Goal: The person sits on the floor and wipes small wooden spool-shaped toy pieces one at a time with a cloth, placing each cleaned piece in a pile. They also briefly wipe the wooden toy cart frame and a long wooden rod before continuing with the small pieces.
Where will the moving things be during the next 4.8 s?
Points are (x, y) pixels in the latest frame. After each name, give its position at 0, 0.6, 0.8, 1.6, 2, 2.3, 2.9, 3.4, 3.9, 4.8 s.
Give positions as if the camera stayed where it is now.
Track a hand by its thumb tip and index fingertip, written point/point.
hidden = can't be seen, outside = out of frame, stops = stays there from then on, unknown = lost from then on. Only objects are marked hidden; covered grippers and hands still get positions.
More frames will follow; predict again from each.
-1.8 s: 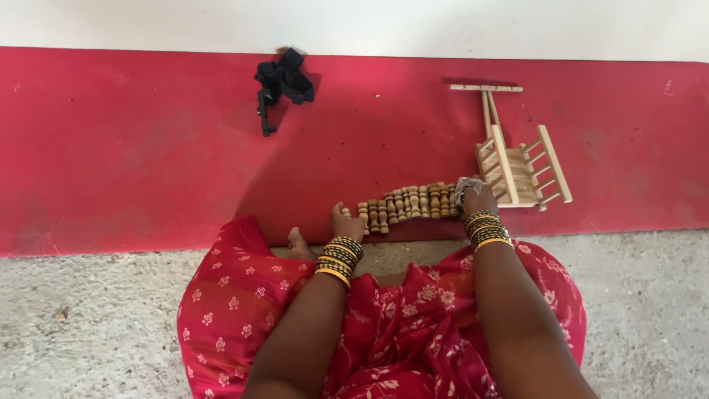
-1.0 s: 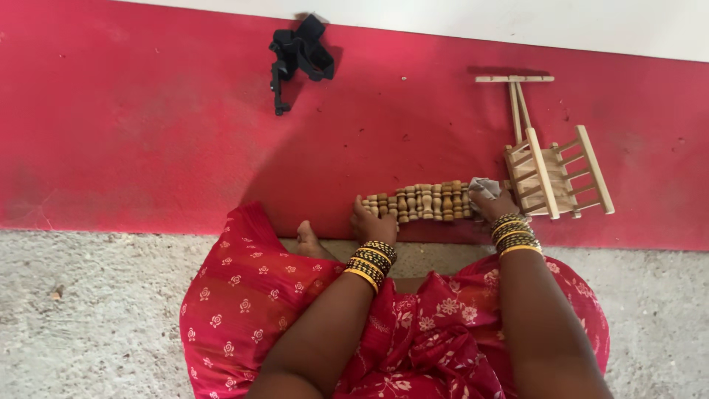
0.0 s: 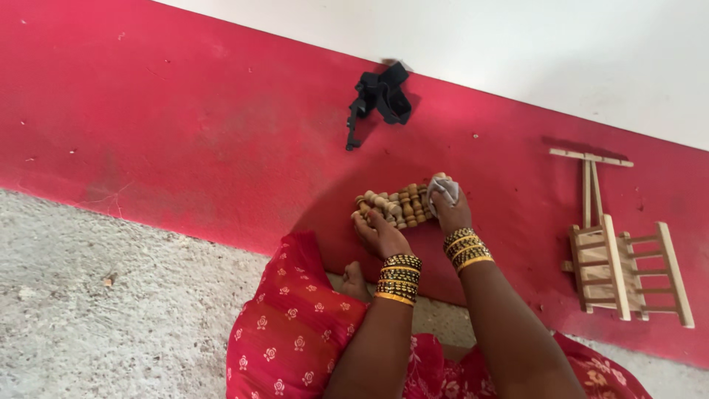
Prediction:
wooden toy cart: (616, 266) (616, 266) (616, 266) (582, 270) (498, 264) (496, 261) (468, 263) (484, 273) (485, 292) (489, 301)
small grey-white cloth: (443, 191) (483, 189) (591, 239) (583, 283) (583, 280) (563, 265) (535, 281) (583, 285) (476, 236) (496, 238)
left hand: (369, 211)/(359, 210) (360, 214)/(348, 218) (358, 215)/(343, 221) (392, 231)/(353, 224) (467, 280)/(438, 254) (473, 268)/(448, 245) (429, 224)/(398, 185) (419, 217)/(412, 214) (457, 240)/(445, 241) (477, 254)/(465, 256)
right hand: (431, 187)/(436, 173) (483, 180)/(477, 180) (597, 237)/(594, 235) (577, 292)/(578, 295) (577, 279)/(573, 281) (550, 264)/(557, 270) (526, 284)/(539, 260) (590, 283)/(589, 265) (490, 241)/(481, 241) (499, 257)/(495, 257)

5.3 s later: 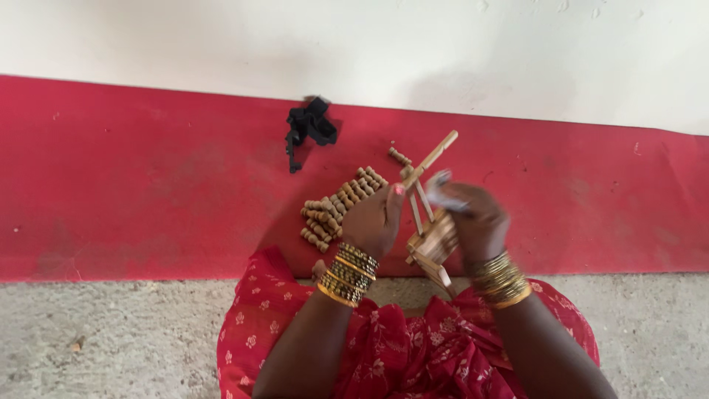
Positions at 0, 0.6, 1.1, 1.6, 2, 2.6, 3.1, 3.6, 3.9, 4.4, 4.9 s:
wooden toy cart: (434, 238) (463, 228) (431, 250) (441, 245) (436, 236) (438, 239) (432, 236) stops
small grey-white cloth: (442, 191) (414, 191) (430, 206) (441, 216) (440, 230) (439, 251) (438, 268) (455, 208) (466, 250) hidden hidden
left hand: (399, 189)/(399, 202) (411, 198)/(405, 196) (412, 200)/(406, 198) (396, 196)/(393, 195) (370, 188)/(365, 190) (361, 188)/(360, 192) (349, 187)/(347, 189) (354, 185)/(351, 190) (353, 183)/(348, 190) (365, 184)/(362, 189) (360, 185)/(358, 191)
right hand: (444, 200)/(438, 197) (411, 196)/(409, 196) (424, 199)/(417, 197) (430, 234)/(424, 232) (434, 258)/(430, 257) (424, 254)/(430, 251) (432, 277)/(429, 280) (459, 214)/(455, 219) (460, 241)/(465, 237) (436, 237)/(442, 232) (427, 255)/(425, 252)

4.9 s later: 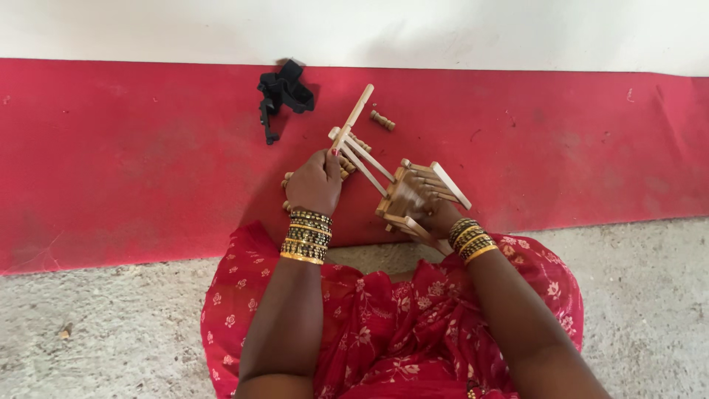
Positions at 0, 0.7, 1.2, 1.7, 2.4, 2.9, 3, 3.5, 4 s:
wooden toy cart: (412, 197) (409, 196) (501, 181) (425, 217) (425, 197) (430, 200) (428, 200) (435, 204) (435, 195)
small grey-white cloth: hidden (418, 222) (537, 169) (463, 197) (485, 165) (478, 99) (458, 148) (480, 106) hidden
left hand: (333, 151)/(333, 159) (330, 150)/(332, 159) (342, 150)/(343, 143) (392, 174)/(401, 182) (419, 195)/(402, 176) (422, 198)/(406, 179) (422, 196)/(406, 178) (429, 203)/(414, 185) (420, 190)/(409, 180)
right hand: (410, 220)/(409, 217) (407, 231)/(412, 211) (526, 160)/(516, 168) (483, 175)/(447, 185) (482, 169)/(484, 166) (485, 111)/(476, 108) (465, 146)/(456, 144) (485, 108)/(475, 115) (440, 207)/(429, 206)

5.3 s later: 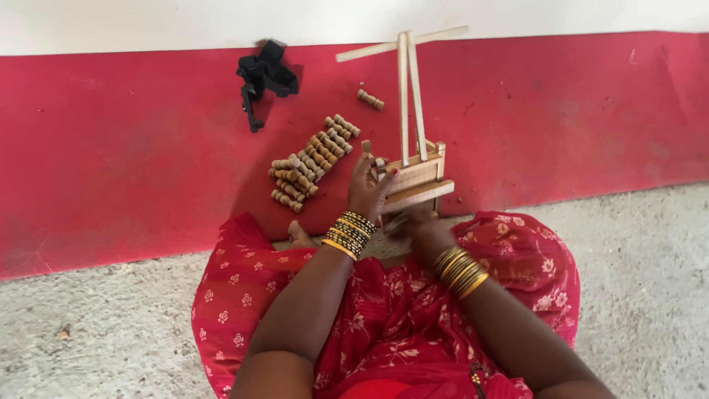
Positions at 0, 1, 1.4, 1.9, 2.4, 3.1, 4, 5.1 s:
wooden toy cart: (412, 181) (417, 185) (473, 158) (513, 159) stops
small grey-white cloth: (399, 225) (480, 167) (506, 149) (508, 146) (511, 138) (478, 200) (417, 218) (394, 216)
left hand: (396, 171)/(387, 160) (371, 160)/(377, 150) (357, 148)/(354, 146) (363, 149)/(358, 147) (376, 171)/(371, 169) (383, 239)/(366, 231) (387, 205)/(401, 208) (375, 207)/(380, 206)
right hand: (413, 231)/(393, 229) (474, 166)/(458, 161) (489, 159)/(487, 156) (496, 151)/(511, 151) (510, 128)/(522, 133) (491, 179)/(478, 184) (429, 200)/(422, 188) (406, 219)/(402, 218)

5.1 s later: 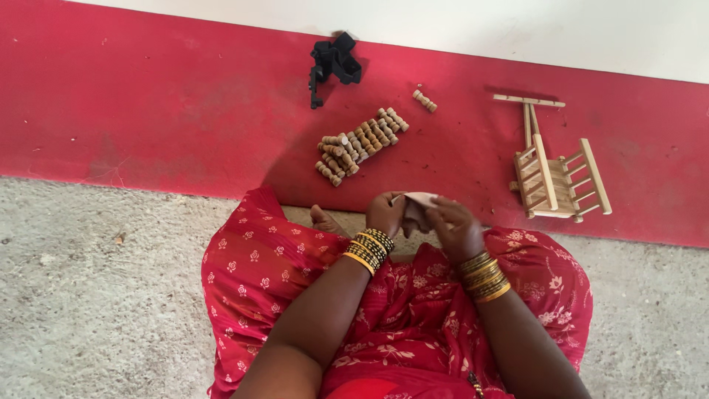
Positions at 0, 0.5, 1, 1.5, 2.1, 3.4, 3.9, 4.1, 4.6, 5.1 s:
small grey-white cloth: (419, 208) (425, 203) (428, 189) (430, 115) (425, 144) (409, 191) (401, 212) (421, 187) stops
wooden spool piece: (424, 101) (424, 101) (424, 101) (424, 101) (430, 128) (401, 208) (402, 192) (406, 203) (403, 186) (410, 196)
left hand: (403, 197)/(407, 199) (409, 197)/(417, 185) (414, 181)/(428, 183) (410, 183)/(414, 186) (402, 175)/(408, 179) (379, 176)/(410, 195) (373, 172)/(409, 184) (401, 179)/(415, 191) (393, 175)/(411, 189) (401, 181)/(415, 195)
right hand: (429, 211)/(426, 210) (443, 197)/(436, 195) (427, 198)/(429, 185) (430, 114)/(424, 118) (426, 143)/(423, 136) (408, 203)/(411, 188) (402, 209)/(401, 191) (422, 190)/(422, 183) (420, 193)/(419, 189) (417, 193)/(419, 181)

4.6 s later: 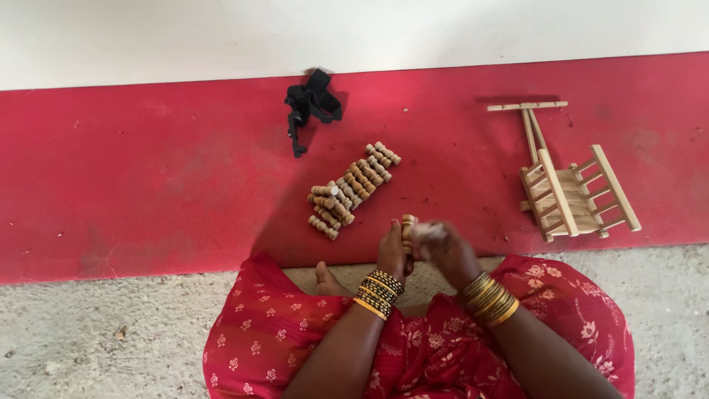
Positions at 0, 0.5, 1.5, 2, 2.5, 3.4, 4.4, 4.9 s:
small grey-white cloth: (424, 236) (422, 235) (456, 214) (491, 203) (476, 215) (496, 192) (494, 184) (478, 209)
wooden spool piece: (408, 233) (417, 242) (439, 230) (480, 192) (499, 176) (509, 169) (511, 165) (482, 193)
left hand: (395, 221)/(417, 232) (405, 224)/(422, 238) (428, 240)/(403, 209) (385, 216)/(349, 197) (343, 191)/(296, 181) (374, 242)/(366, 239) (389, 223)/(375, 219) (398, 225)/(383, 215)
right hand: (428, 237)/(426, 231) (424, 241)/(424, 226) (449, 221)/(444, 222) (486, 192)/(492, 190) (466, 206)/(467, 202) (496, 191)/(493, 179) (495, 180)/(502, 151) (473, 210)/(472, 212)

